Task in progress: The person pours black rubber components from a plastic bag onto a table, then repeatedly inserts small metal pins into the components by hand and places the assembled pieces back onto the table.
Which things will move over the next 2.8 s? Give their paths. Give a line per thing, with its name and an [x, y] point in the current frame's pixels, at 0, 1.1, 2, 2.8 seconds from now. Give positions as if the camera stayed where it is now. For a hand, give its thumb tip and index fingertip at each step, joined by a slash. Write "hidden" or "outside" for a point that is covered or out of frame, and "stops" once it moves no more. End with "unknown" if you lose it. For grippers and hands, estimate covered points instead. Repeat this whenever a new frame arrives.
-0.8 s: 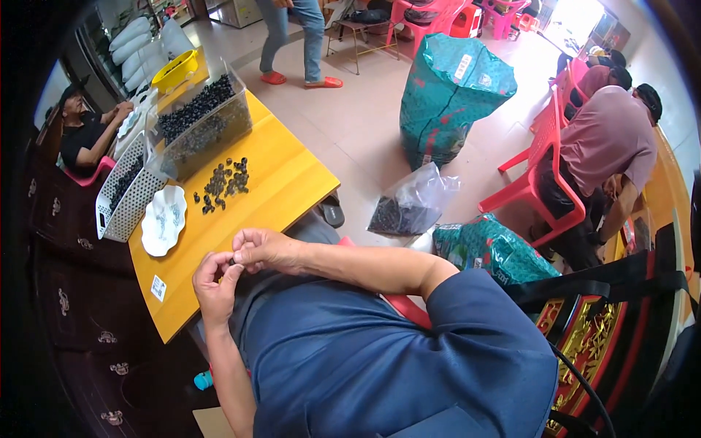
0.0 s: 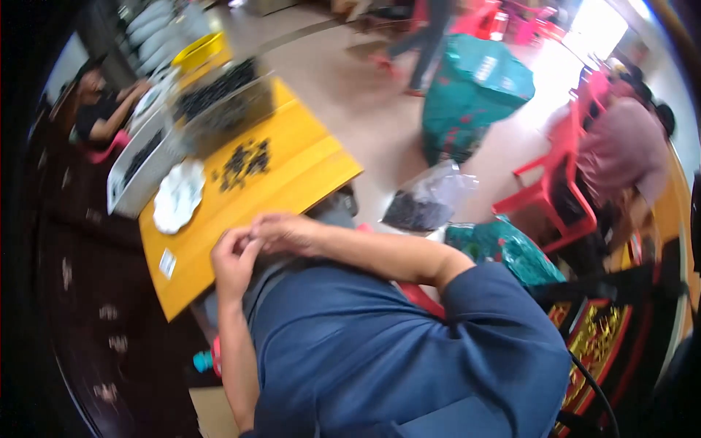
small black rubber component: [249, 238] hidden [135, 171] hidden
left hand: [257, 239]/[252, 235] [253, 213]/[246, 209] [140, 176]/[138, 167] [126, 166]/[126, 160]
right hand: [256, 229]/[254, 230] [227, 238]/[214, 209] [234, 230]/[230, 225] [276, 170]/[271, 162]

